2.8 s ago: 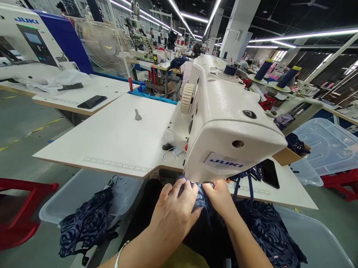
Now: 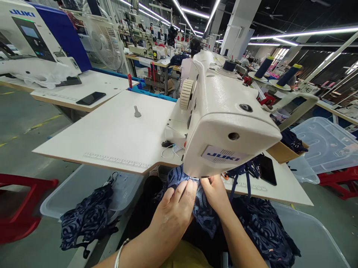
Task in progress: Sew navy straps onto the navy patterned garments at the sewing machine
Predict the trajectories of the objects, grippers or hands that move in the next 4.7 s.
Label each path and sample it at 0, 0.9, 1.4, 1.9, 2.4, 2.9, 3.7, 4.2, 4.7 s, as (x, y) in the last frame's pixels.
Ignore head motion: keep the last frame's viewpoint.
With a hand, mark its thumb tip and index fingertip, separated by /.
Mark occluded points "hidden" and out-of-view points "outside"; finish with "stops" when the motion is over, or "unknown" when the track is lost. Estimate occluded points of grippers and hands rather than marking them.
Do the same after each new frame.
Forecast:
navy patterned garment: (200, 205) (200, 206) (201, 204) (208, 243) (195, 211) (201, 216) (189, 202) stops
navy strap: hidden hidden hidden hidden hidden (240, 184) (204, 178) stops
left hand: (190, 201)/(197, 186) (186, 199)/(192, 185) (187, 201)/(199, 185) (206, 215)/(206, 217) (193, 189)/(193, 182) (200, 198)/(198, 188) (184, 196)/(196, 196) (184, 197)/(196, 194) (187, 198)/(198, 196)
right hand: (202, 175)/(202, 177) (204, 175)/(202, 178) (209, 187)/(209, 199) (209, 222)/(204, 217) (223, 149)/(225, 152) (238, 177)/(236, 176) (201, 180)/(202, 170) stops

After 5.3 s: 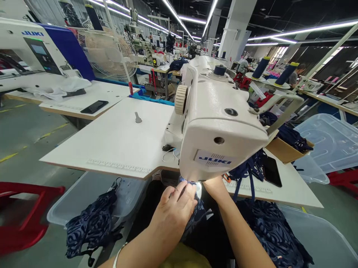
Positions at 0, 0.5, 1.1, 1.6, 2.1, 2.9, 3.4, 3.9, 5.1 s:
navy patterned garment: (196, 214) (197, 212) (189, 211) (189, 211) (192, 211) (199, 210) (198, 214) (198, 214) (198, 211)
left hand: (195, 198)/(198, 189) (196, 198)/(198, 189) (186, 197)/(194, 188) (183, 199)/(194, 191) (188, 199)/(197, 190) (195, 198)/(198, 187) (197, 200)/(196, 187) stops
right hand: (197, 172)/(190, 167) (197, 169)/(192, 158) (198, 174)/(193, 169) (200, 173)/(196, 170) unknown

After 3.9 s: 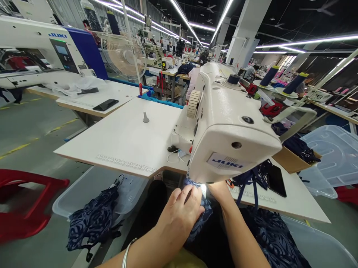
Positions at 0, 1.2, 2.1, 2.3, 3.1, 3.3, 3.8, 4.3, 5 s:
navy patterned garment: (202, 216) (203, 212) (205, 222) (204, 253) (198, 221) (200, 216) (201, 214) (202, 211) (209, 208)
left hand: (202, 204)/(202, 191) (203, 203)/(204, 190) (203, 208)/(212, 195) (208, 237)/(203, 241) (195, 208)/(203, 196) (195, 203)/(204, 192) (197, 201)/(203, 189) (194, 201)/(200, 189) (212, 223)/(205, 192)
right hand: (202, 167)/(199, 158) (202, 173)/(198, 164) (211, 203)/(208, 209) (211, 233)/(209, 237) (207, 192)/(206, 190) (207, 187)/(208, 188) (207, 184)/(207, 184) (209, 186)/(209, 190) (237, 205)/(239, 212)

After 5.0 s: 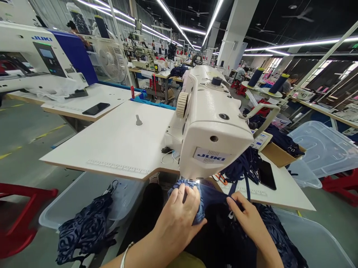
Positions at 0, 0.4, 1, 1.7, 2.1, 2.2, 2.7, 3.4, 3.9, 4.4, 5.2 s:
navy patterned garment: (202, 205) (187, 194) (188, 190) (185, 188) (186, 188) (185, 187) (188, 186) (172, 202) (205, 224) (218, 226) (183, 239)
navy strap: hidden hidden hidden hidden hidden hidden hidden hidden (128, 214) (123, 198) (186, 209)
left hand: (205, 218)/(198, 189) (171, 199)/(182, 188) (180, 203)/(192, 195) (181, 200)/(192, 189) (182, 202)/(192, 190) (182, 202)/(192, 190) (178, 202)/(190, 190) (168, 186)/(163, 193) (98, 212)/(84, 222) (70, 199)/(67, 199) (183, 212)/(183, 216)
right hand: (229, 200)/(232, 207) (204, 191)/(205, 186) (200, 185)/(198, 188) (199, 181)/(197, 190) (199, 181)/(197, 189) (199, 181)/(197, 190) (198, 182)/(194, 188) (203, 181)/(200, 178) unknown

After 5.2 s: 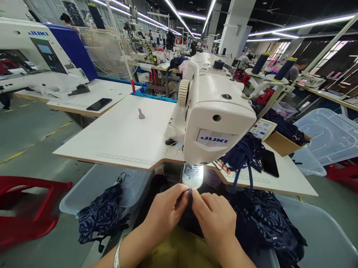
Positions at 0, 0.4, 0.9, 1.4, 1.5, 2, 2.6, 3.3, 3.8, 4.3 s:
navy patterned garment: (189, 217) (189, 221) (195, 214) (190, 221) (189, 216) (188, 218) (172, 197) (176, 196) (191, 214) (193, 207)
navy strap: (190, 193) (189, 193) (196, 193) (190, 200) (189, 202) (190, 201) (207, 200) (211, 194) (206, 187) (200, 173)
left hand: (188, 195)/(188, 199) (185, 203)/(192, 198) (191, 203)/(192, 194) (188, 203)/(186, 210) (184, 197)/(184, 199) (193, 206)/(190, 209) (192, 209)/(195, 209) (195, 211)/(198, 209) (197, 201)/(194, 204) (188, 200)/(199, 192)
right hand: (196, 199)/(192, 193) (196, 198)/(191, 191) (202, 193)/(199, 193) (195, 209)/(192, 210) (197, 206)/(194, 210) (196, 204)/(190, 208) (198, 206)/(198, 205) (202, 207)/(201, 212) (199, 194)/(197, 193) (197, 180)/(200, 171)

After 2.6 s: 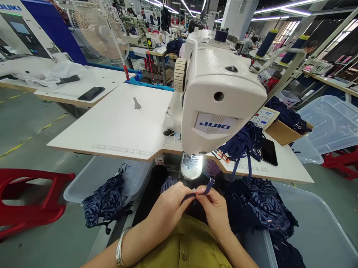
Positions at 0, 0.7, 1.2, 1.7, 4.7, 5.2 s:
navy patterned garment: (171, 186) (174, 186) (190, 202) (192, 195) (185, 166) (187, 175)
navy strap: (206, 188) (210, 183) (205, 177) (199, 163) hidden hidden
left hand: (191, 198)/(193, 198) (194, 199)/(196, 197) (196, 190)/(193, 193) (186, 189)/(198, 181) (184, 173)/(167, 158) unknown
right hand: (196, 195)/(196, 194) (200, 195)/(200, 201) (197, 183)/(195, 182) (196, 169)/(199, 161) (199, 149)/(197, 149) (220, 201)/(216, 198)

